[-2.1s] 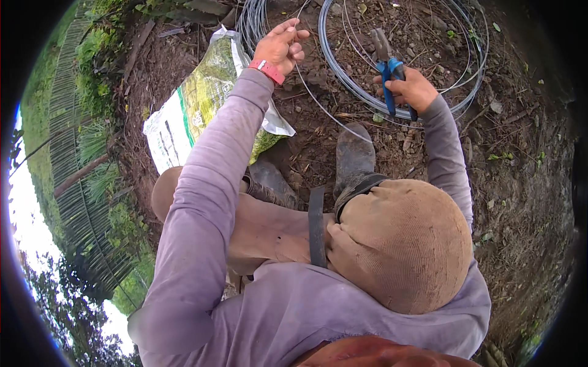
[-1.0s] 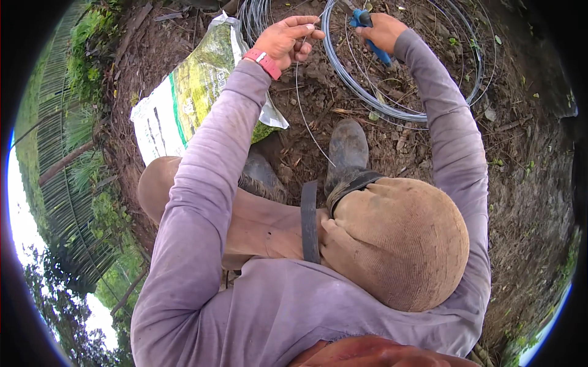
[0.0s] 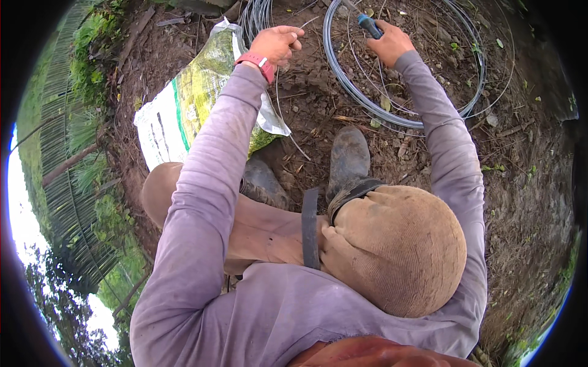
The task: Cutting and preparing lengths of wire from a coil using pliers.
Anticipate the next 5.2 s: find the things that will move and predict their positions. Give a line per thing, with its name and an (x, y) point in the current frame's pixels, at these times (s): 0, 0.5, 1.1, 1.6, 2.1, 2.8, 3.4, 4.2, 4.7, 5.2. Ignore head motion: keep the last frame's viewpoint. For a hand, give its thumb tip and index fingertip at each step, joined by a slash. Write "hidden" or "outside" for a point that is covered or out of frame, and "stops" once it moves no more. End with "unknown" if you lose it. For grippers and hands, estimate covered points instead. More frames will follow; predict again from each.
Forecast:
blue-handled pliers: (366, 22) (355, 43) (345, 52) (389, 55) (440, 63) (446, 58) (445, 55) (456, 63) (462, 70) (419, 61)
length of steel wire: hidden hidden (373, 13) outside outside (338, 20) (324, 6) hidden hidden hidden
length of steel wire: hidden hidden hidden hidden hidden hidden hidden (316, 83) (364, 80) (283, 42)
left hand: (297, 33)/(303, 31) outside (404, 6)/(409, 14) (378, 7)/(382, 11) (347, 9)/(351, 9) (336, 19)/(342, 20) (319, 12)/(328, 9) (294, 19)/(294, 26) (390, 77)/(393, 95) outside
right hand: (369, 39)/(373, 22) (369, 61)/(366, 40) (362, 73)/(359, 50) (406, 88)/(381, 59) (432, 70)/(431, 65) (433, 57)/(430, 56) (436, 61)/(445, 62) (447, 62)/(441, 59) (457, 68)/(444, 55) (416, 79)/(409, 68)

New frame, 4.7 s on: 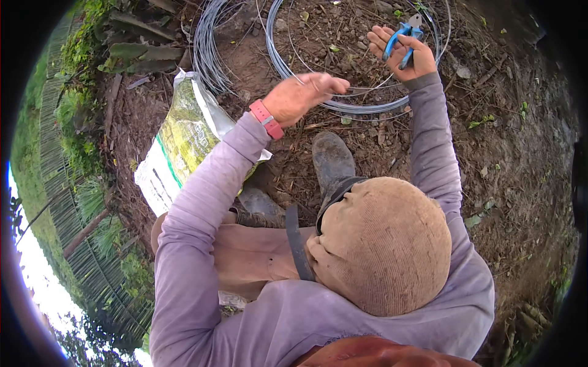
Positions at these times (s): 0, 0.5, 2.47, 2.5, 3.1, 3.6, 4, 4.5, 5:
blue-handled pliers: (409, 34) (360, 45) (285, 22) (286, 21) (296, 29) (318, 35) (302, 61) (305, 68) (310, 30)
length of steel wire: (314, 84) (231, 77) (230, 96) (229, 97) (234, 43) hidden hidden hidden hidden
length of steel wire: hidden hidden hidden hidden hidden outside (293, 11) (255, 14) (205, 67)
left hand: (328, 74)/(342, 90) (196, 23)/(210, 19) (239, 49)/(248, 43) (237, 49)/(245, 43) (232, 51)/(238, 45) (207, 9)/(211, 5) outside/(295, 6) (252, 20)/(261, 14) (212, 108)/(219, 95)
right hand: (403, 34)/(387, 27) (363, 64)/(354, 55) (301, 44)/(301, 37) (303, 44)/(302, 37) (295, 39)/(307, 29) (316, 48)/(327, 31) (306, 72)/(314, 57) (316, 88)/(296, 77) (310, 45)/(305, 33)

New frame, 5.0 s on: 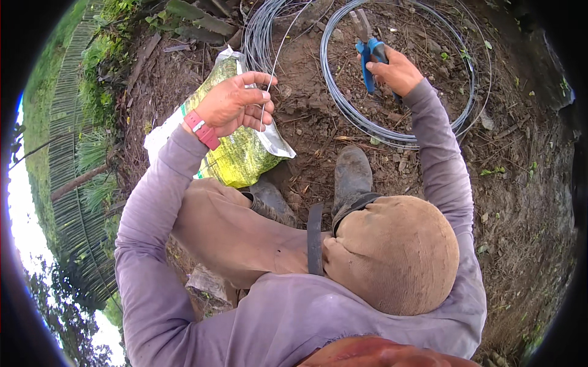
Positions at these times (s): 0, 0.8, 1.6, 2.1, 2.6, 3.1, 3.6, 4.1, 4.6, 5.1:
blue-handled pliers: (370, 50) (376, 14) (369, 12) (381, 29) (380, 36) (376, 39) (401, 35) (370, 64) (328, 98) (402, 65)
length of steel wire: (279, 50) (275, 62) (290, 71) (277, 70) (289, 71) (296, 68) (258, 36) (289, 15) hidden hidden
length of steel wire: hidden hidden hidden hidden hidden hidden hidden hidden (341, 18) (312, 13)
left hand: (269, 92)/(276, 82) (266, 105)/(274, 93) (270, 124)/(282, 111) (264, 106)/(269, 96) (273, 114)/(277, 103) (274, 119)/(281, 109) (241, 81)/(246, 75) (287, 23)/(275, 15) (366, 18)/(374, 24) (302, 28)/(312, 31)
right hand: (368, 63)/(365, 51) (370, 29)/(372, 21) (387, 39)/(392, 25) (375, 39)/(377, 37) (369, 45)/(368, 43) (363, 49)/(366, 52) (389, 40)/(403, 40) (369, 77)/(377, 67) (341, 118)/(340, 110) (396, 77)/(393, 60)

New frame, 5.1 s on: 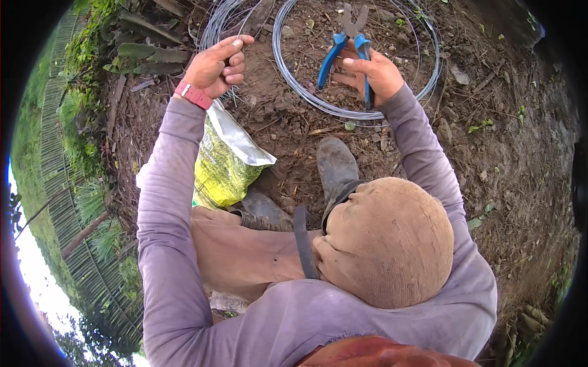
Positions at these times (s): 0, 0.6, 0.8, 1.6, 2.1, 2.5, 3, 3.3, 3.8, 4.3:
blue-handled pliers: (351, 43) (401, 30) (398, 30) (406, 35) (390, 37) (454, 3) (443, 36) (371, 31) (272, 88) (238, 79)
length of steel wire: (246, 20) (260, 30) (261, 43) (221, 36) (211, 35) hidden hidden hidden hidden hidden
length of steel wire: hidden hidden hidden hidden hidden (372, 105) (335, 93) (249, 136) (236, 143) (227, 138)
left hand: (240, 38)/(252, 38) (251, 49)/(266, 50) (253, 57)/(268, 61) (223, 50)/(230, 53) (210, 47)/(200, 46) (370, 104)/(367, 114) (307, 70)/(313, 72) (231, 96)/(236, 99) (216, 88)/(220, 75) (218, 91)/(217, 66)
right hand: (347, 58)/(341, 41) (387, 30)/(386, 32) (385, 30)/(384, 31) (390, 37)/(396, 38) (376, 44)/(376, 42) (452, 10)/outside (442, 36)/(419, 26) (368, 50)/(350, 36) (277, 99)/(274, 94) (245, 88)/(241, 72)

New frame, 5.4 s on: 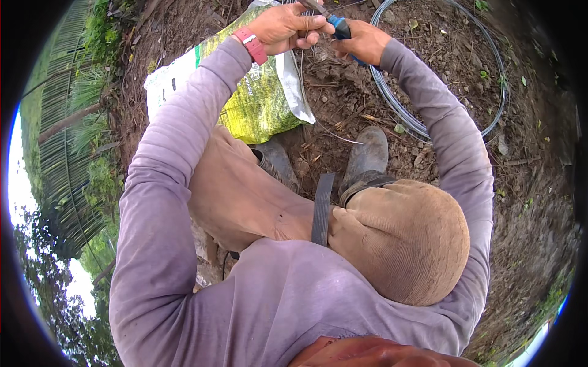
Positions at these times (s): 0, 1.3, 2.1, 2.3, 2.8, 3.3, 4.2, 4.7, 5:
blue-handled pliers: (336, 24) (355, 74) (401, 13) (399, 5) (390, 2) (392, 10) (380, 59) (391, 67) (437, 42)
length of steel wire: hidden (336, 2) (315, 2) (321, 8) (321, 28) (316, 14) hidden hidden hidden
length of steel wire: hidden hidden hidden hidden hidden hidden (382, 7) outside (363, 15)
left hand: (337, 28)/(342, 36) outside (313, 12)/(324, 11) (324, 16)/(333, 17) (321, 38)/(333, 38) (305, 31)/(310, 32) outside outside (346, 28)/(354, 29)
right hand: (334, 43)/(336, 37) (370, 92)/(370, 70) (394, 22)/(401, 17) (395, 16)/(399, 11) (382, 13)/(381, 10) (390, 16)/(401, 17) (383, 71)/(390, 60) (388, 81)/(381, 69) (433, 49)/(440, 40)

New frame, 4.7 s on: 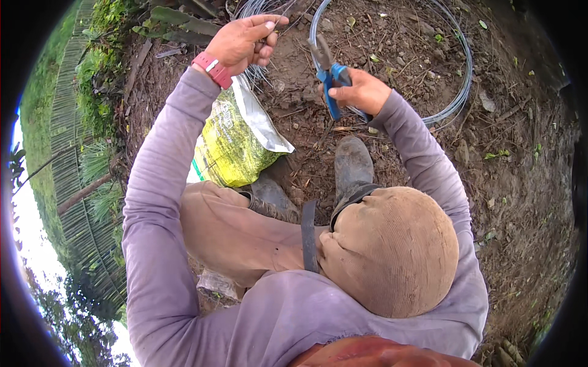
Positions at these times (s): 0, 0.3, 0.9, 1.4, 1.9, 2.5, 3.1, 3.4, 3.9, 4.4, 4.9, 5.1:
blue-handled pliers: (331, 75) (367, 29) (359, 12) (365, 16) (374, 20) (319, 69) (406, 58) (413, 52) (414, 50) (425, 54) (408, 44) (462, 45)
length of steel wire: (283, 14) (277, 43) (276, 55) (284, 52) hidden hidden hidden hidden hidden hidden hidden hidden
length of steel wire: hidden hidden hidden hidden hidden hidden (306, 9) (297, 26) (303, 35) (242, 12) hidden hidden
left hand: (276, 20)/(289, 18) (265, 63)/(277, 58) (267, 71)/(279, 67) (270, 70)/(282, 68) (234, 27)/(239, 27) (390, 17)/(396, 25) (292, 12)/(304, 13) (285, 31)/(296, 36) (294, 42)/(300, 49) (227, 21)/(234, 22) (337, 59)/(337, 63) (399, 109)/(402, 126)
right hand: (331, 90)/(325, 81) (364, 39)/(370, 26) (366, 33)/(370, 31) (365, 40)/(369, 43) (366, 28)/(376, 20) (325, 82)/(327, 64) (394, 54)/(393, 59) (401, 46)/(397, 52) (402, 46)/(394, 53) (409, 50)/(410, 57) (394, 51)/(396, 51) (453, 42)/(441, 36)

